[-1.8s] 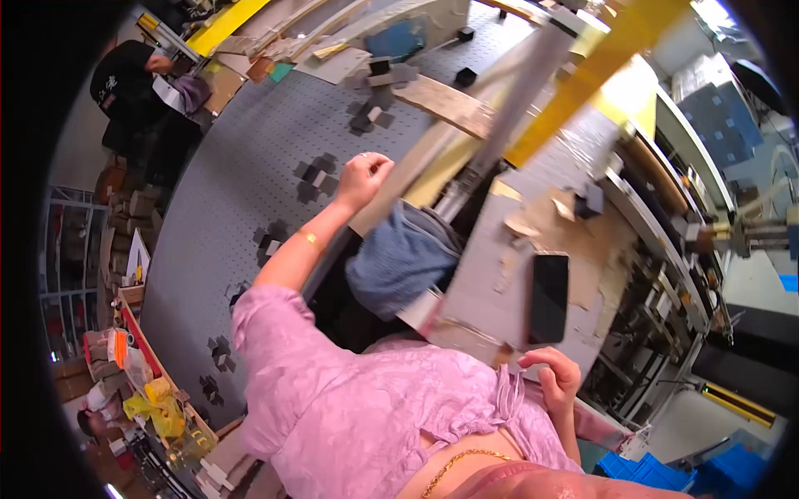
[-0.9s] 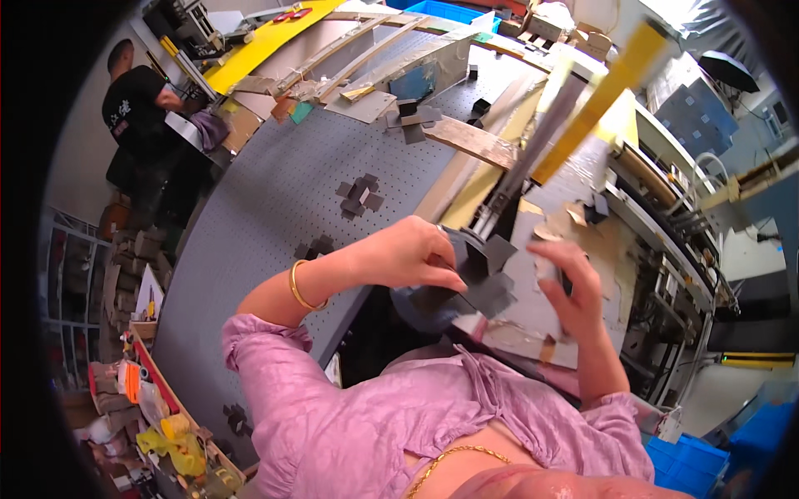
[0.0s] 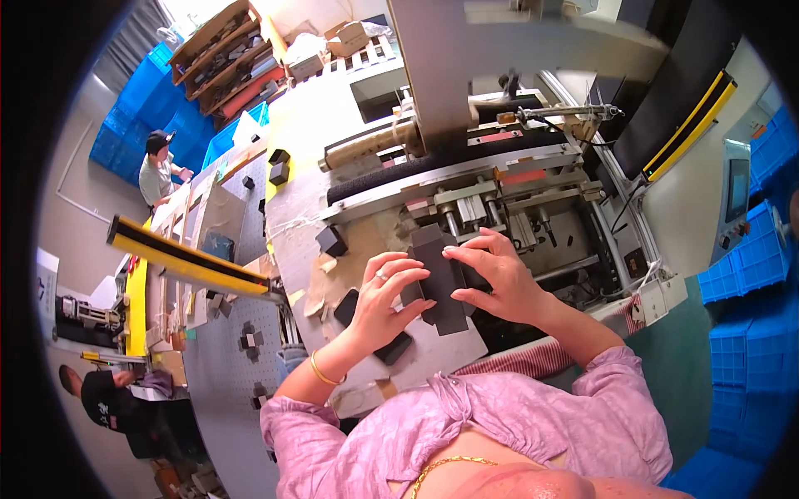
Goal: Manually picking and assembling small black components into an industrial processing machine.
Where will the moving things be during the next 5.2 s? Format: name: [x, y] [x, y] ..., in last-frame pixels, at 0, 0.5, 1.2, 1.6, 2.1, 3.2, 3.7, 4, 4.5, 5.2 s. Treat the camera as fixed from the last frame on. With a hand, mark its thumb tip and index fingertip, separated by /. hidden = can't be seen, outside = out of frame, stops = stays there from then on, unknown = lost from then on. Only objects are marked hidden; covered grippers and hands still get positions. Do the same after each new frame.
black box blank with flaps: [437, 281] [446, 120] hidden hidden hidden hidden hidden hidden hidden hidden
black box blank with flaps: [250, 341] [250, 341] [250, 341] [247, 306] [259, 383] [444, 287] [444, 109] hidden hidden hidden
left hand: [429, 305]/[428, 275] [426, 117]/[411, 88] [314, 328]/[313, 324] [262, 308]/[252, 304] [271, 384]/[273, 376] [432, 307]/[428, 277] [425, 100]/[409, 71] [421, 94]/[397, 57] [262, 332]/[259, 330] [274, 405]/[273, 394]
right hand: [455, 299]/[449, 251] [460, 108]/[455, 84] [422, 355]/[415, 356] [315, 405]/[315, 401] [307, 388]/[302, 380] [459, 297]/[453, 254] [455, 93]/[454, 72] [472, 61]/[462, 43] [370, 384]/[365, 379] [288, 378]/[279, 357]

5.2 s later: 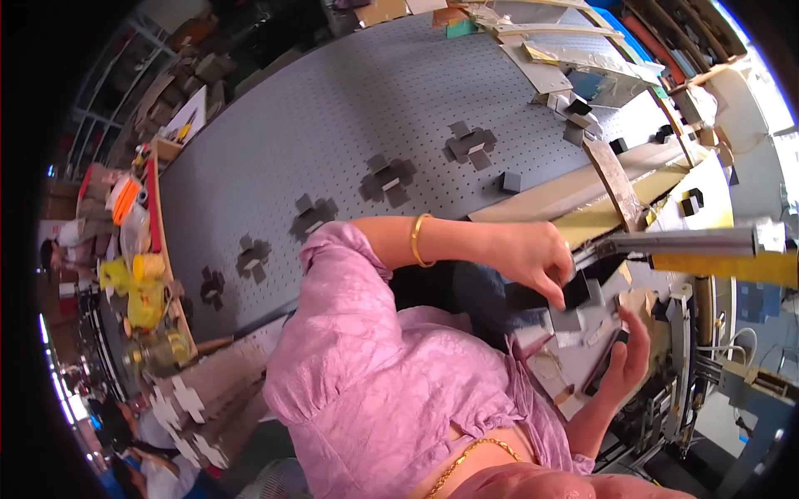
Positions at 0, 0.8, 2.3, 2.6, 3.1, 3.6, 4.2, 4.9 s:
black box blank with flaps: [568, 299] [636, 427] hidden hidden hidden hidden hidden hidden
black box blank with flaps: [471, 145] [471, 145] [471, 145] [520, 126] [573, 304] [617, 446] [662, 416] [725, 374]
left hand: [555, 304]/[552, 284] [622, 418]/[642, 414] [531, 180]/[532, 176] [525, 139]/[526, 129] [552, 298]/[553, 285] [608, 438]/[616, 429] [643, 406]/[666, 404] [728, 371]/[750, 360]
right hand: [609, 341]/[620, 317] [627, 433]/[652, 425] [571, 399]/[566, 390] [536, 348]/[534, 331] [593, 350]/[609, 324] [609, 441]/[628, 425] [647, 424]/[672, 416] [738, 397]/[747, 388]

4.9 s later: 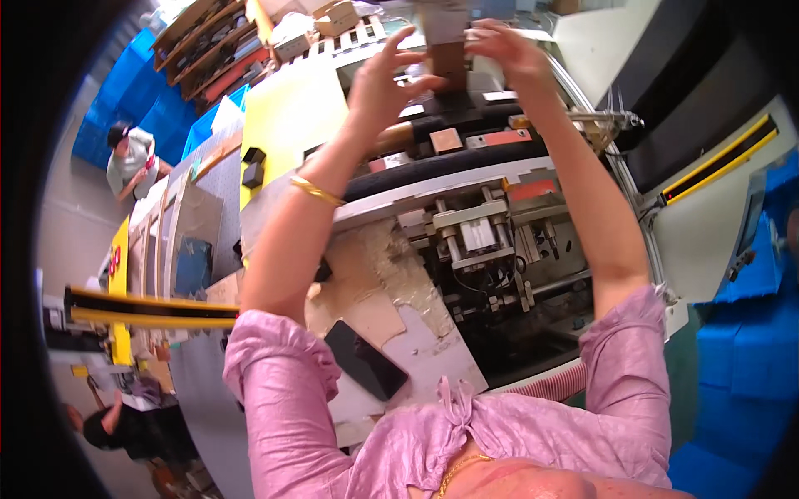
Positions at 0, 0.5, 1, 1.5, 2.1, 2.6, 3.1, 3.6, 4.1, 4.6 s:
black box blank with flaps: [236, 377] [236, 377] [256, 335] [308, 468] [446, 360] [465, 217] [450, 106] hidden hidden hidden
black box blank with flaps: [250, 435] [250, 435] [250, 435] [250, 435] [250, 435] [250, 435] [250, 435] [250, 435] [245, 336] [318, 485]
left hand: [442, 96]/[423, 42] [242, 357]/[240, 354] [253, 335]/[257, 332] [313, 468]/[305, 460] [433, 370]/[435, 342] [432, 231]/[422, 175] [448, 106]/[422, 45] [249, 354]/[245, 351] [256, 329]/[260, 324] [331, 475]/[320, 456]
right hand: [498, 54]/[491, 29] [373, 423]/[367, 418] [313, 441]/[309, 432] [340, 450]/[313, 437] [458, 367]/[454, 321] [481, 222]/[478, 162] [507, 55]/[499, 30] [376, 421]/[367, 414] [315, 435]/[317, 425] [361, 444]/[330, 429]

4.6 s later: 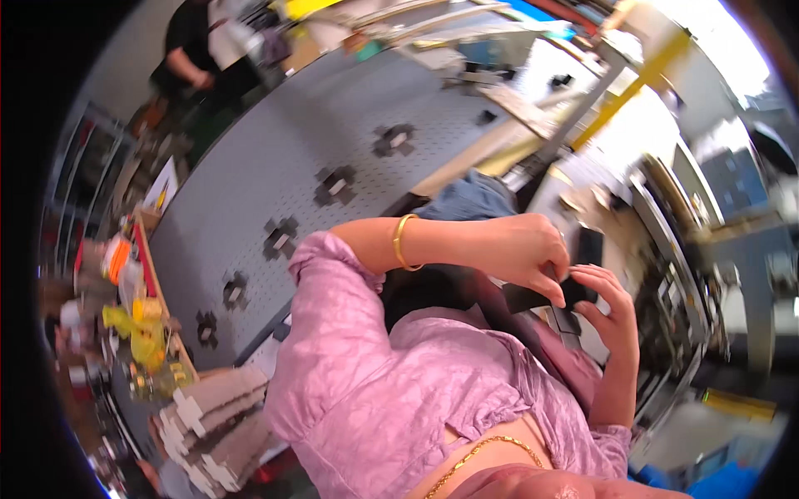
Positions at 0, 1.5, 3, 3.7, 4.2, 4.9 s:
black box blank with flaps: [562, 297] [735, 254] hidden hidden hidden hidden
black box blank with flaps: [395, 140] hidden [522, 261] [622, 303] [688, 265] hidden
left hand: [553, 302]/[548, 279] [727, 238]/[742, 216] [516, 251]/[514, 234] [630, 315]/[652, 304] [699, 255]/[712, 238] [601, 216]/[611, 214]
right hand: [575, 307]/[577, 274] [737, 248]/[747, 237] [555, 261]/[564, 229] [642, 329]/[666, 309] [710, 276]/[717, 261] [604, 318]/[600, 306]

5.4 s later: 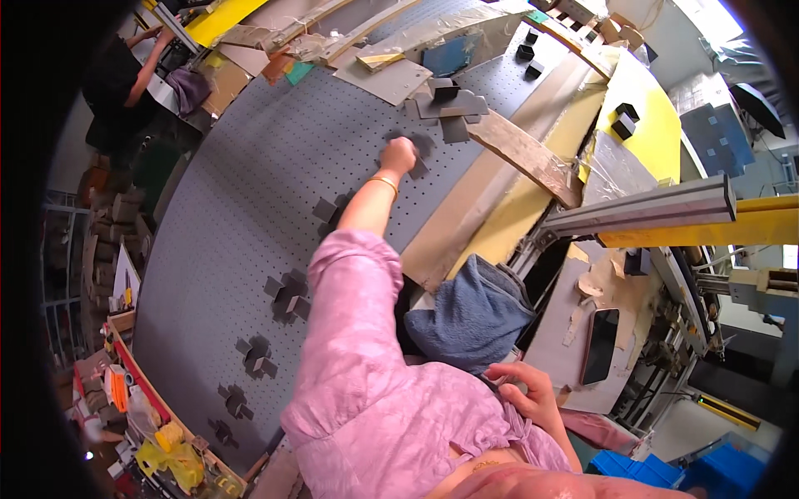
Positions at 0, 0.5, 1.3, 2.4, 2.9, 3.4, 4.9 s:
black box blank with flaps: [406, 150] [544, 416] [662, 382] hidden hidden hidden hidden
black box blank with flaps: [335, 212] [335, 212] [335, 212] [335, 212] [335, 212] [480, 222] [727, 349]
left hand: [415, 156]/[415, 151] [533, 403]/[533, 386] [639, 377]/[660, 368] [696, 365]/[718, 349] [391, 189]/[381, 173] [467, 223]/[469, 219] [706, 314]/[721, 291]
right hand: [502, 389]/[495, 373] [556, 386]/[566, 363] [650, 387]/[673, 370] [712, 355]/[720, 346] [528, 419]/[522, 408] [511, 399]/[508, 382] [711, 327]/[724, 307]

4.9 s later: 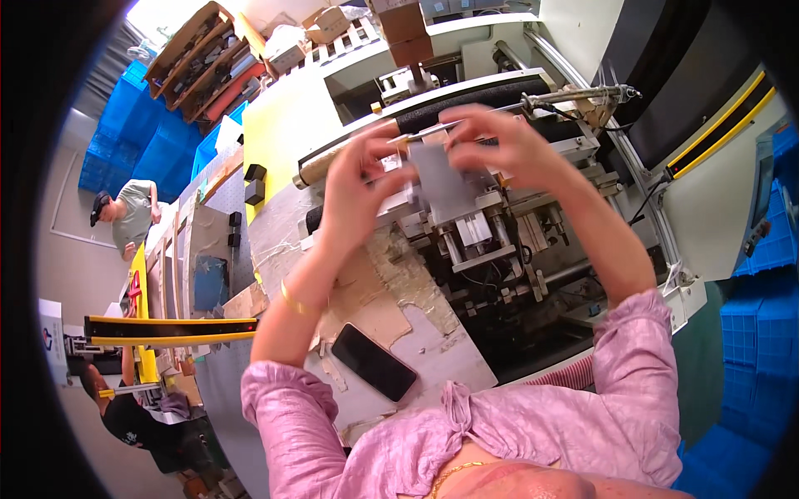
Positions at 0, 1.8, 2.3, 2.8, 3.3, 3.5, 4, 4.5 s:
black box blank with flaps: hidden [328, 488] [434, 431] [440, 293] [430, 94] hidden hidden hidden
black box blank with flaps: [266, 388] [266, 388] [266, 388] [266, 388] [266, 388] [266, 388] [266, 388] [276, 343]
left hand: [411, 184]/[389, 136] [319, 474]/[318, 468] [422, 442]/[413, 426] [425, 316]/[417, 280] [413, 80]/[388, 34] [408, 116]/[373, 69] [264, 373]/[262, 371] [264, 352]/[266, 347]
right hand: [454, 164]/[439, 118] [344, 462]/[314, 448] [452, 422]/[428, 389] [462, 310]/[451, 253] [434, 75]/[423, 36] [458, 59]/[446, 42] [386, 436]/[378, 430] [339, 455]/[330, 445]

